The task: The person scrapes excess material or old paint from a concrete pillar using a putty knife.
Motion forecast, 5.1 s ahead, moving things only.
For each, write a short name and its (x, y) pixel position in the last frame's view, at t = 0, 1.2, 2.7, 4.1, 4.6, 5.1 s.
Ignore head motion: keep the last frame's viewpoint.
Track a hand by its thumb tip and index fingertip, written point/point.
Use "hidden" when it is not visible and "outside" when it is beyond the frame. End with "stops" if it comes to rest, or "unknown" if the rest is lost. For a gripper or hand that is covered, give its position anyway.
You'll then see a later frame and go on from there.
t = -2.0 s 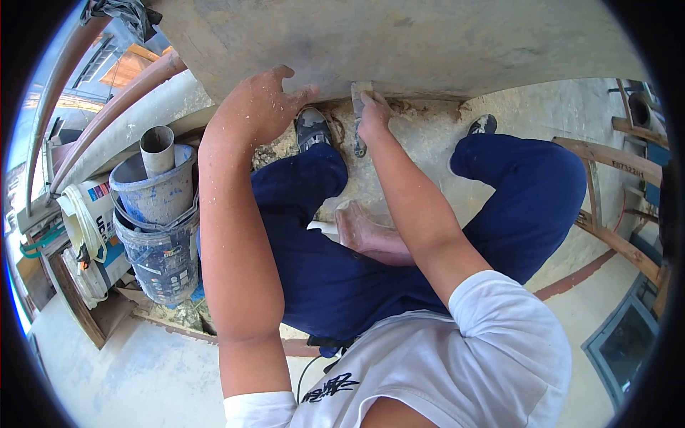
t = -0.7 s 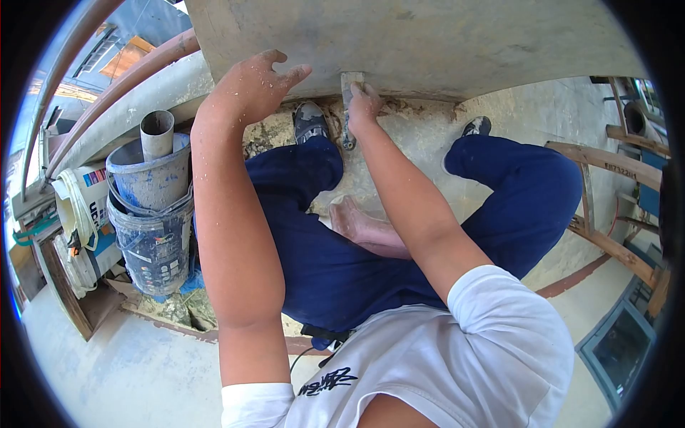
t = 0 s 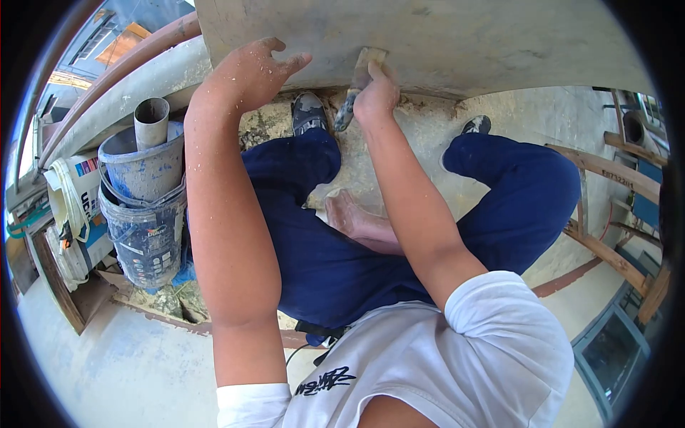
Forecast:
putty knife with paint-splattered handle: (356, 88) (354, 89) (364, 90) (359, 92) (370, 74) (371, 85)
right hand: (369, 63)/(365, 59) (358, 68)/(356, 70) (371, 61)/(368, 59) (369, 56)/(368, 62) (385, 41)/(383, 47) (375, 46)/(375, 53)

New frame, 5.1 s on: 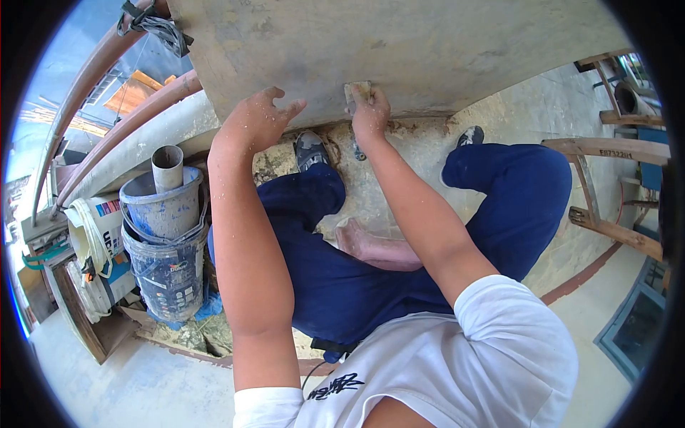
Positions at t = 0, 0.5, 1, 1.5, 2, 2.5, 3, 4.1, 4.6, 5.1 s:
putty knife with paint-splattered handle: (355, 118) (352, 99) (355, 107) (366, 97) (386, 101) (394, 88) (429, 106) (464, 83) (466, 73) (491, 76)
left hand: (302, 100)/(277, 95) (299, 103)/(279, 100) (294, 107)/(271, 102) (301, 108)/(275, 101) (306, 108)/(279, 101) (318, 106)/(293, 102) (331, 99)/(302, 90) (362, 92)/(330, 81) (373, 95)/(342, 80) (365, 92)/(334, 79)
right hand: (353, 81)/(355, 88) (358, 67)/(357, 74) (361, 67)/(359, 72) (373, 54)/(372, 60) (393, 58)/(390, 65) (400, 54)/(399, 64) (436, 60)/(434, 67) (471, 38)/(466, 48) (472, 31)/(465, 42) (504, 28)/(495, 37)

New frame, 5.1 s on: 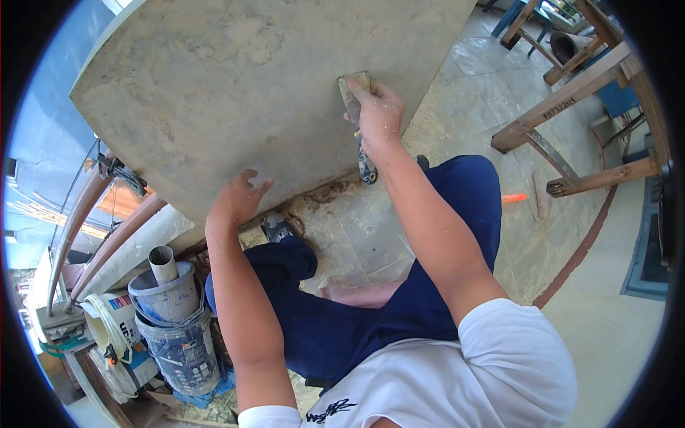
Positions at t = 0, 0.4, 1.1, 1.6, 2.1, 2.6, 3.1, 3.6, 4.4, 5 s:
putty knife with paint-splattered handle: (358, 123) (376, 84) (342, 92) (297, 75) (302, 97) (267, 81) (248, 137) (193, 110) (194, 147) (151, 134)
right hand: (349, 76)/(351, 86) (371, 27)/(368, 39) (322, 24)/(327, 46) (274, 9)/(289, 36) (268, 13)/(282, 41) (239, 16)/(258, 44) (207, 58)/(226, 79) (154, 50)/(177, 70) (145, 88)/(168, 108) (111, 74)/(131, 92)

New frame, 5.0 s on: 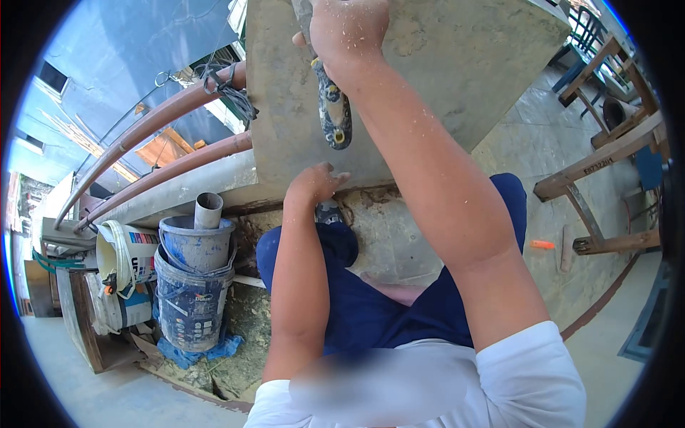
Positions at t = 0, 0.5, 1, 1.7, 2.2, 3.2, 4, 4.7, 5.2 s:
putty knife with paint-splattered handle: (319, 62) (333, 129) (328, 137) (352, 119) (370, 121) (350, 136) (403, 203) (395, 199) (412, 178)
left hand: (346, 177)/(326, 171) (336, 181)/(315, 177) (329, 190)/(305, 174) (337, 188)/(310, 171) (344, 186)/(315, 173) (349, 181)/(320, 168) (365, 172)/(343, 158) (388, 169)/(382, 170) (413, 156)/(415, 161)
right hand: outside/(315, 23) (314, 65)/(324, 84) (314, 82)/(323, 99) (341, 60)/(349, 81) (360, 68)/(367, 87) (340, 96)/(349, 111) (387, 167)/(393, 177) (393, 186)/(389, 194) (413, 187)/(407, 195)

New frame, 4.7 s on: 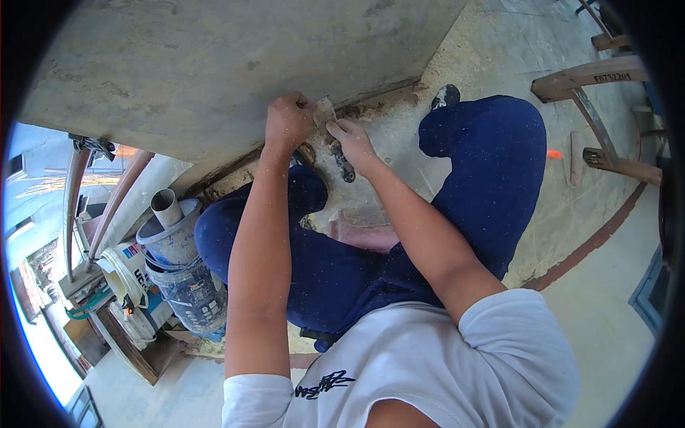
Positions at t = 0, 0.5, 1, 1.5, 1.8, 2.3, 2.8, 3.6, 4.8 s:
putty knife with paint-splattered handle: (334, 139) (357, 103) (368, 78) (373, 55) (370, 43) (349, 71) (382, 40) (417, 38) hidden
left hand: (313, 107)/(307, 108) (346, 78)/(355, 81) (364, 51)/(376, 60) (365, 25)/(380, 40) (358, 18)/(379, 34) (332, 34)/(352, 50) (343, 61)/(319, 52) (351, 140)/(328, 120) (381, 124)/(354, 107)
right hand: (328, 124)/(327, 134) (361, 112)/(358, 123) (368, 90)/(364, 101) (374, 72)/(372, 86) (376, 67)/(373, 78) (352, 83)/(355, 87) (374, 59)/(380, 22) (402, 20)/outside unknown

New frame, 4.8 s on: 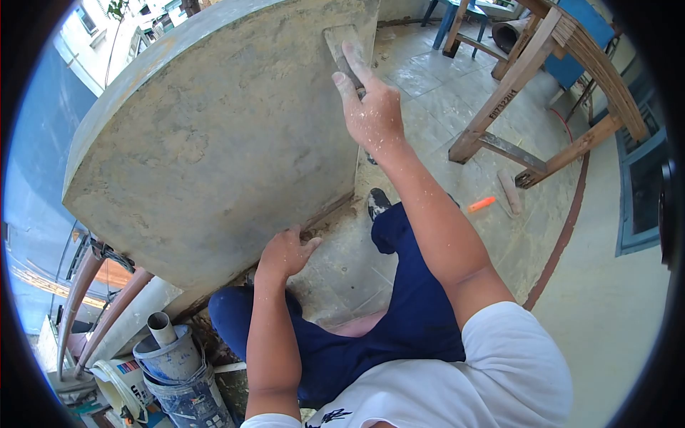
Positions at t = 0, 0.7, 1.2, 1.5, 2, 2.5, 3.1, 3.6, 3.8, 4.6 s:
putty knife with paint-splattered handle: (355, 86) (377, 73) (358, 121) (357, 109) (351, 60) (342, 85) (341, 57) (370, 82) (380, 54) (372, 65)
left hand: (318, 240)/(299, 233) (316, 242)/(298, 231) (312, 241)/(294, 232) (311, 242)/(292, 232) (315, 239)/(295, 235) (307, 244)/(287, 236) (305, 247)/(286, 238) (307, 247)/(286, 238) (307, 245)/(287, 237) (317, 239)/(296, 231)
right hand: (337, 86)/(345, 55) (361, 67)/(373, 41) (345, 101)/(355, 74) (343, 93)/(350, 62) (331, 65)/(337, 31) (322, 63)/(332, 32) (322, 49)/(331, 19) (350, 61)/(359, 35) (359, 41)/(368, 16) (343, 47)/(350, 14)

